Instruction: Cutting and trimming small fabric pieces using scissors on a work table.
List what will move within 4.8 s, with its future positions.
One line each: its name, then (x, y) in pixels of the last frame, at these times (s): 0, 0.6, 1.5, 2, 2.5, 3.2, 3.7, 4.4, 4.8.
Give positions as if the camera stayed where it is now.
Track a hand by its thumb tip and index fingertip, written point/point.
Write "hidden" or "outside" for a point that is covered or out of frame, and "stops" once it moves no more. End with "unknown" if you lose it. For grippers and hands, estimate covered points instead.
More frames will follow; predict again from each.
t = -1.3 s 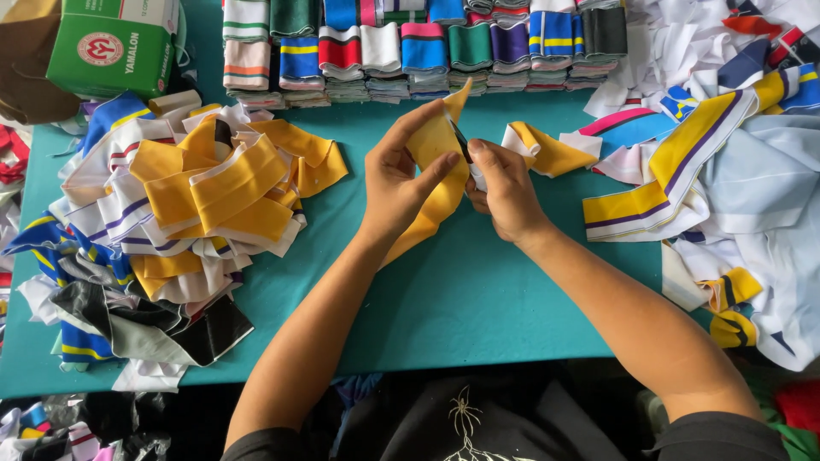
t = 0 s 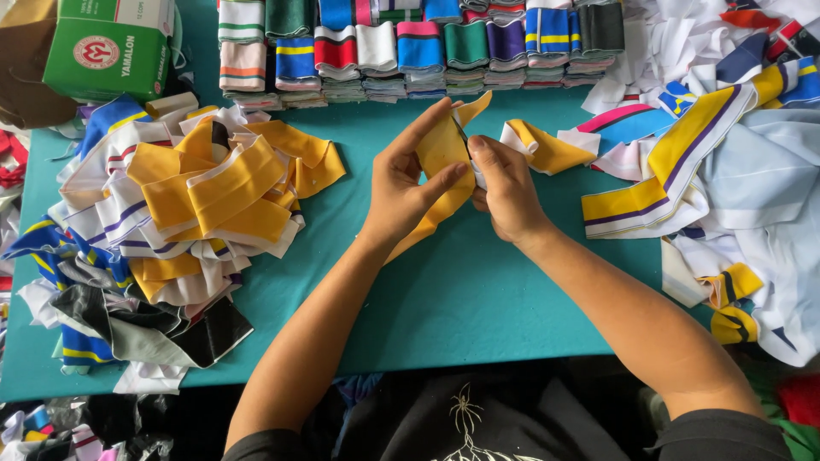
small thread snips with white handle: (470, 156) (473, 155) (476, 156) (478, 144) (591, 89) (547, 109) (514, 122) (475, 147) (509, 147)
yellow and white fabric strip: (442, 173) (445, 172) (450, 171) (438, 173) (491, 167) (375, 148) (177, 132) (225, 173) (225, 173)
yellow and white fabric strip: (545, 149) (545, 149) (545, 149) (545, 149) (545, 149) (545, 149) (545, 149) (506, 165) (424, 153)
left hand: (469, 165)/(445, 99) (469, 168)/(447, 99) (474, 173)/(451, 103) (444, 145)/(422, 89) (475, 199)/(470, 209) (341, 106)/(368, 145) (167, 95)/(180, 135) (463, 186)/(448, 185) (310, 113)/(339, 130)
right hand: (471, 136)/(474, 174) (478, 132)/(481, 174) (474, 132)/(477, 171) (439, 162)/(449, 159) (550, 74)/(559, 75) (524, 88)/(529, 104) (483, 118)/(498, 120) (443, 156)/(450, 156) (506, 158)/(499, 144)

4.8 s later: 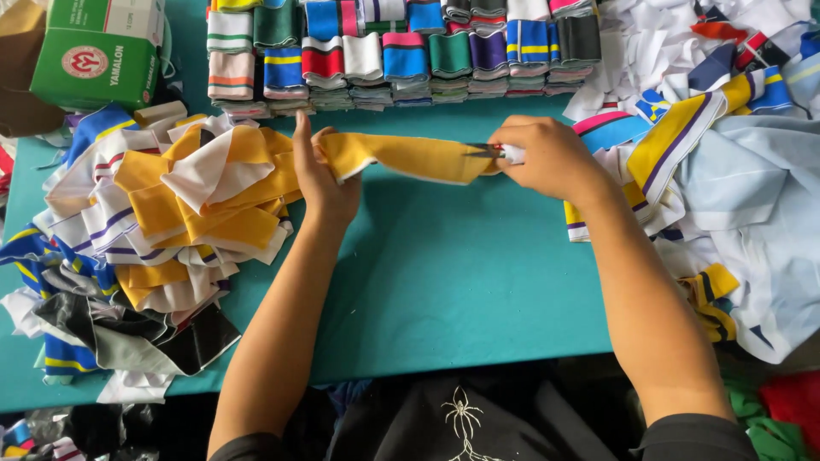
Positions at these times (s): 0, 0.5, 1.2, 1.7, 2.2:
small thread snips with white handle: (500, 152) (535, 118) (503, 126) (477, 155) (468, 168)
yellow and white fabric strip: (416, 158) (476, 186) (453, 170) (426, 178) (434, 171)
left hand: (303, 119)/(332, 136) (475, 223)/(460, 223) (453, 200)/(443, 183) (417, 155)/(413, 147) (422, 166)/(407, 102)
right hand: (497, 163)/(490, 150) (519, 150)/(511, 144) (479, 120)/(478, 113) (473, 150)/(441, 159) (480, 173)/(424, 160)

